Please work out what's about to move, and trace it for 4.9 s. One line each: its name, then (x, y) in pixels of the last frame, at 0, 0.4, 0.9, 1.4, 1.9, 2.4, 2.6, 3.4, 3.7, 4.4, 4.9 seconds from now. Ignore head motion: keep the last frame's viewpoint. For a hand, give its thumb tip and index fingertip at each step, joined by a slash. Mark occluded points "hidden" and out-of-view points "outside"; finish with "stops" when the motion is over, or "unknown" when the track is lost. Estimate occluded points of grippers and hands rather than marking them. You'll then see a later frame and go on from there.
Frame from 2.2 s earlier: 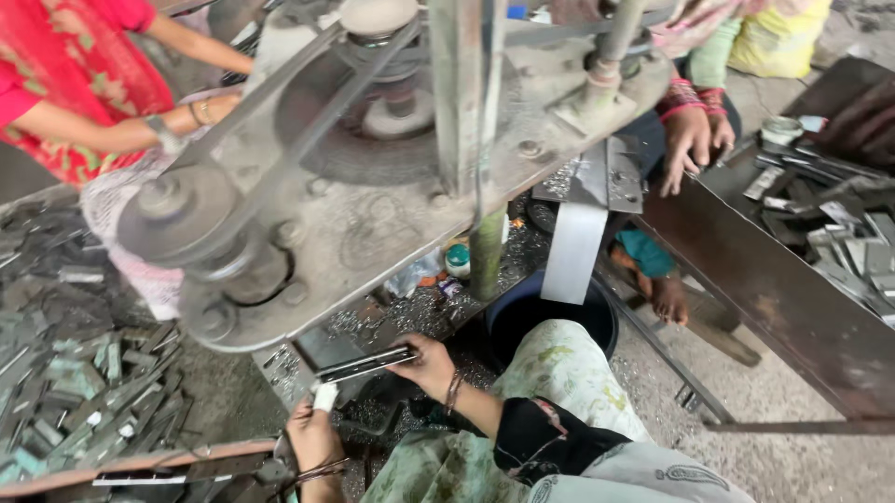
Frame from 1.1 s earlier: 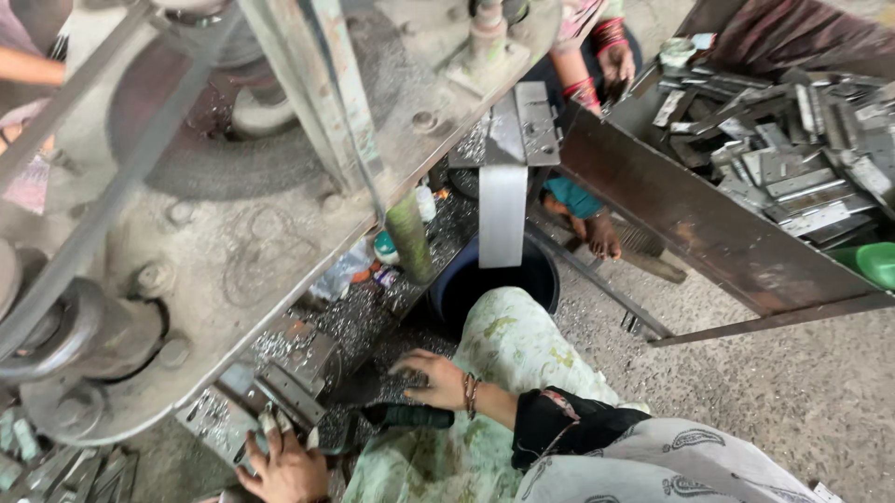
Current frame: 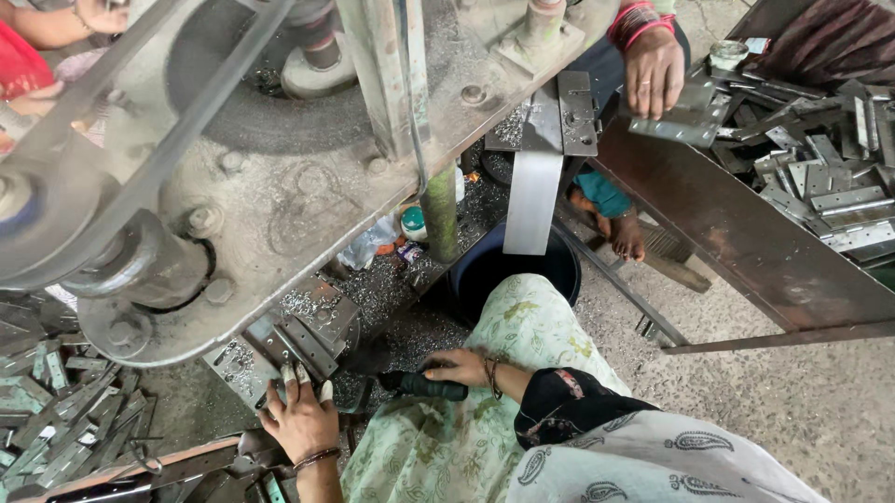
steel hinge: (302, 349) (298, 349) (282, 361) (281, 362) (279, 365) (260, 367) (252, 366) (256, 366) (260, 368) (246, 362) (242, 352)
lever with dark green wrapped handle: (427, 386) (425, 388) (398, 397) (396, 398) (387, 401) (367, 403) (365, 405) (377, 412) stops
left hand: (324, 393)/(304, 377) (313, 402)/(302, 380) (305, 408)/(287, 388) (302, 410)/(285, 394) (304, 405)/(281, 388) (289, 411)/(273, 397) (284, 404)/(267, 395) (292, 406)/(272, 393) (299, 410)/(280, 394) (270, 394)/(260, 385) (266, 386)/(262, 376)
right hand: (430, 374)/(423, 367) (422, 380)/(416, 374) (410, 387)/(411, 373) (402, 394)/(408, 372) (394, 400)/(398, 382) (389, 422)/(392, 387) (383, 421)/(385, 387) (387, 421)/(392, 394) (392, 421)/(402, 393) (388, 421)/(397, 392) (382, 416)/(390, 384)

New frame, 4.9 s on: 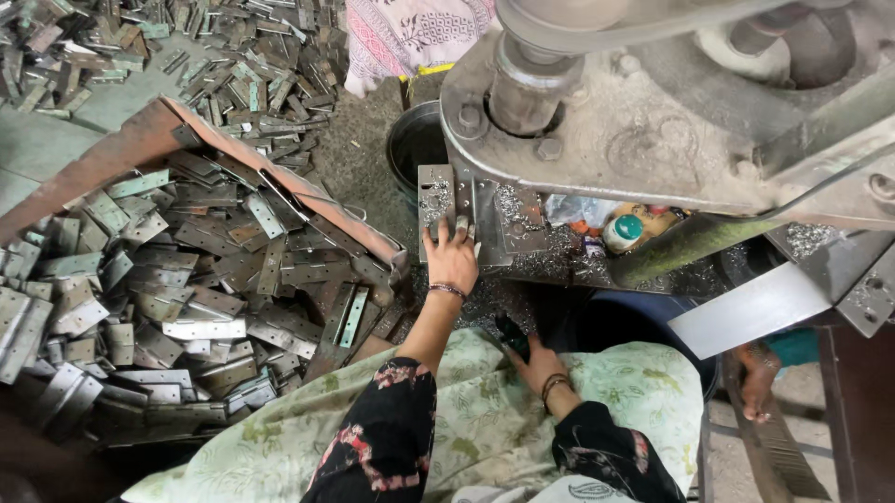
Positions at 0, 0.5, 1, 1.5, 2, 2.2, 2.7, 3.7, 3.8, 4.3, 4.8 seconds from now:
steel hinge: (475, 210) (477, 195) (474, 171) (474, 171) (474, 171) (474, 171) (474, 171) hidden hidden hidden hidden
steel hinge: hidden hidden hidden hidden hidden hidden (319, 283) (480, 235) (475, 235) (476, 246) (476, 238)
left hand: (469, 247)/(468, 238) (475, 232)/(472, 225) (473, 209)/(470, 195) (384, 267)/(373, 250) (340, 312)/(326, 300) (329, 309)/(312, 297) (323, 302)/(314, 284) (472, 298)/(479, 270) (466, 290)/(475, 268) (454, 302)/(455, 276) (471, 291)/(461, 267)

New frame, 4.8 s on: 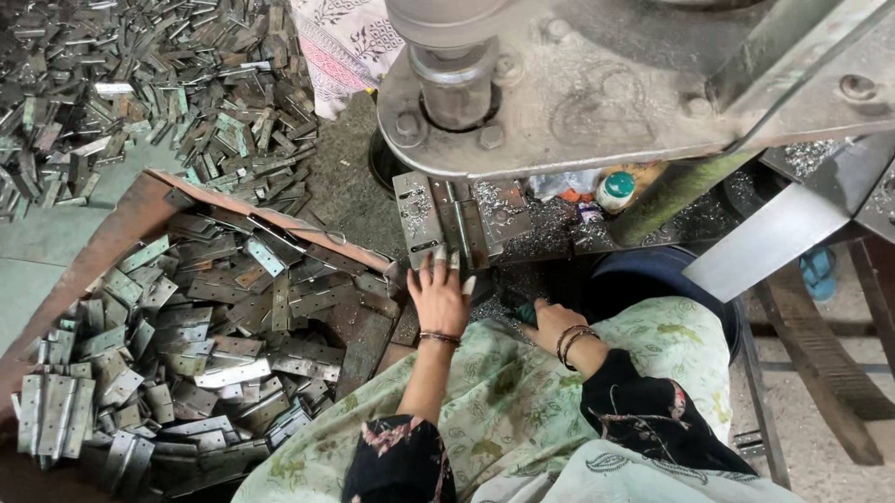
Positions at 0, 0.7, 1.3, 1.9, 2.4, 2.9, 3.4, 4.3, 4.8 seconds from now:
steel hinge: (460, 228) (455, 215) (456, 204) (454, 199) (453, 196) (449, 189) (444, 174) (475, 237) (469, 227)
lever with dark green wrapped handle: (522, 309) (517, 316) (520, 316) (519, 315) (521, 310) (520, 317) (519, 308) (549, 293) hidden
left hand: (467, 280)/(453, 259) (465, 264)/(455, 245) (458, 249)/(453, 225) (454, 225)/(454, 214) (450, 222)/(449, 214) (450, 220)/(449, 212) (445, 194)/(444, 186) (483, 272)/(477, 263) (469, 237)/(460, 223)
right hand: (524, 328)/(543, 312) (519, 327)/(533, 308) (524, 329)/(539, 313) (519, 324)/(540, 300) (519, 327)/(540, 312) (514, 323)/(535, 306) (516, 322)/(535, 297) (531, 304)/(549, 280) unknown

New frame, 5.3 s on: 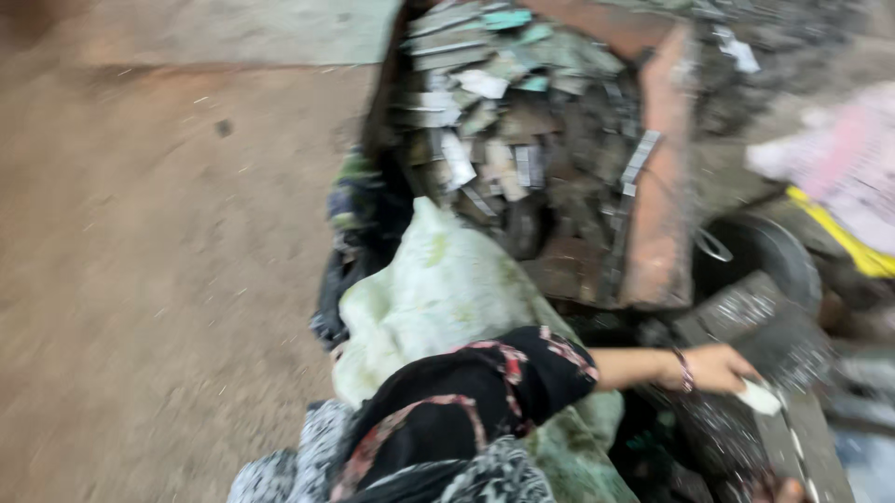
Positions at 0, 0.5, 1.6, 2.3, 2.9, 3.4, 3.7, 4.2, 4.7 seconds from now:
steel hinge: (794, 440) (743, 387) (773, 364) (786, 353) (805, 338) stops
left hand: (760, 393)/(777, 377) (690, 419)/(714, 390) (727, 382)/(731, 366) (738, 373)/(742, 360) (765, 357)/(774, 341) (698, 343)/(712, 329) (576, 237)/(554, 220) (532, 239)/(503, 219) (585, 271)/(562, 242)
right hand: (772, 467)/(810, 468) (693, 441)/(724, 422) (624, 456)/(663, 462) (627, 457)/(665, 463) (623, 452)/(662, 459) (629, 464)/(661, 467) (637, 467)/(667, 469) (642, 464)/(672, 465) (633, 469)/(662, 470)

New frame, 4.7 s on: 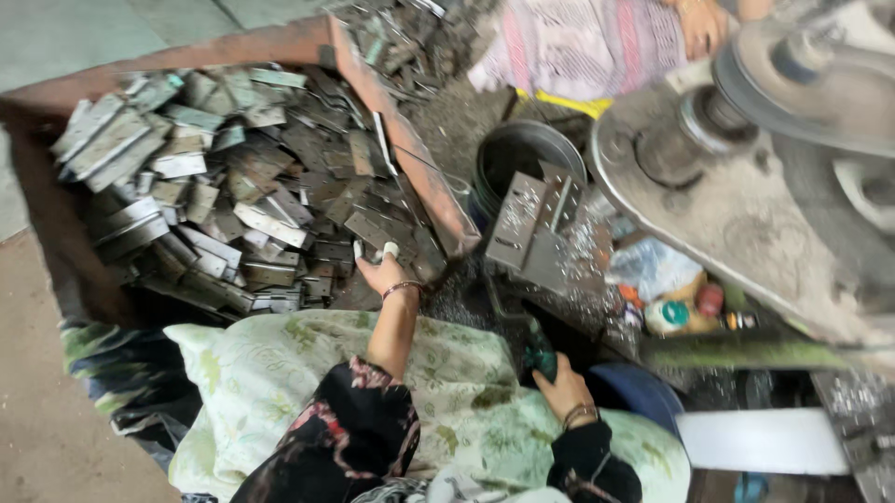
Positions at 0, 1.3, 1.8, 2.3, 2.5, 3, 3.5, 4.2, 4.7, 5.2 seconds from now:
steel hinge: (379, 233) (546, 249) (548, 247) (552, 229) (550, 231) (549, 233) (548, 235) (552, 222) (554, 215) (560, 196)
lever with dark green wrapped handle: (540, 358) (531, 367) (536, 370) (529, 364) (526, 367) (526, 365) (535, 366) (537, 364) (522, 366) (527, 355)
left hand: (390, 254)/(357, 244) (526, 285)/(551, 271) (534, 288)/(532, 269) (540, 266)/(534, 257) (538, 268)/(529, 260) (536, 274)/(528, 268) (534, 272)/(528, 268) (537, 256)/(536, 247) (539, 250)/(539, 239) (546, 222)/(543, 214)
right hand: (533, 373)/(553, 355) (523, 372)/(550, 356) (519, 373)/(545, 358) (526, 369)/(556, 353) (524, 368)/(553, 351) (521, 367)/(551, 354) (516, 373)/(541, 360) (514, 371)/(539, 358) (516, 363)/(547, 349) (514, 362)/(543, 347)

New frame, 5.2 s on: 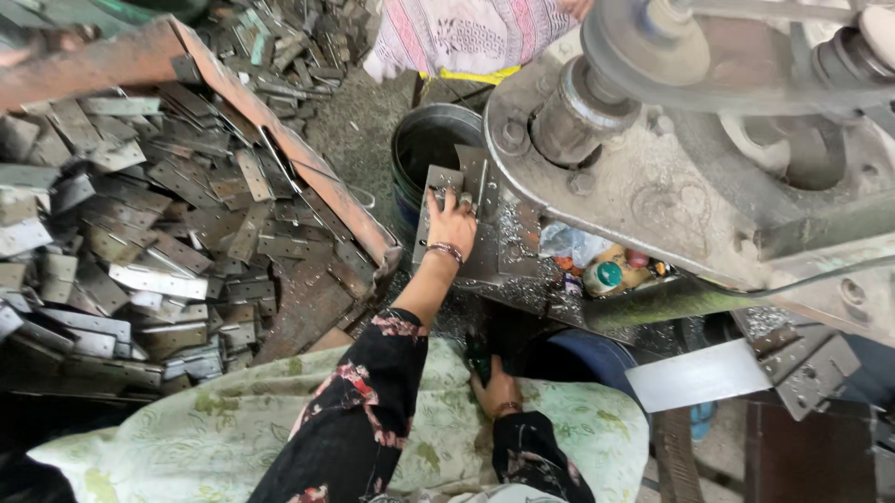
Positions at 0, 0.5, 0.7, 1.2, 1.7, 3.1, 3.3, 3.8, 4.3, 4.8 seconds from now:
steel hinge: (480, 189) (467, 209) (468, 232) (469, 279) (495, 292) (472, 253) (473, 238) (474, 240) (474, 232) (477, 214)
left hand: (470, 220)/(467, 210) (461, 232)/(460, 217) (459, 274)/(454, 252) (452, 317)/(457, 301) (461, 279)/(472, 267) (454, 290)/(458, 267) (456, 275)/(455, 263) (458, 277)/(454, 264) (459, 268)/(455, 257) (467, 248)/(465, 239)
right hand: (468, 370)/(494, 346) (467, 380)/(496, 357) (472, 386)/(495, 369) (476, 379)/(497, 366) (518, 309)/(527, 300) (474, 389)/(494, 352) (474, 389)/(493, 355) (476, 387)/(496, 356) stops

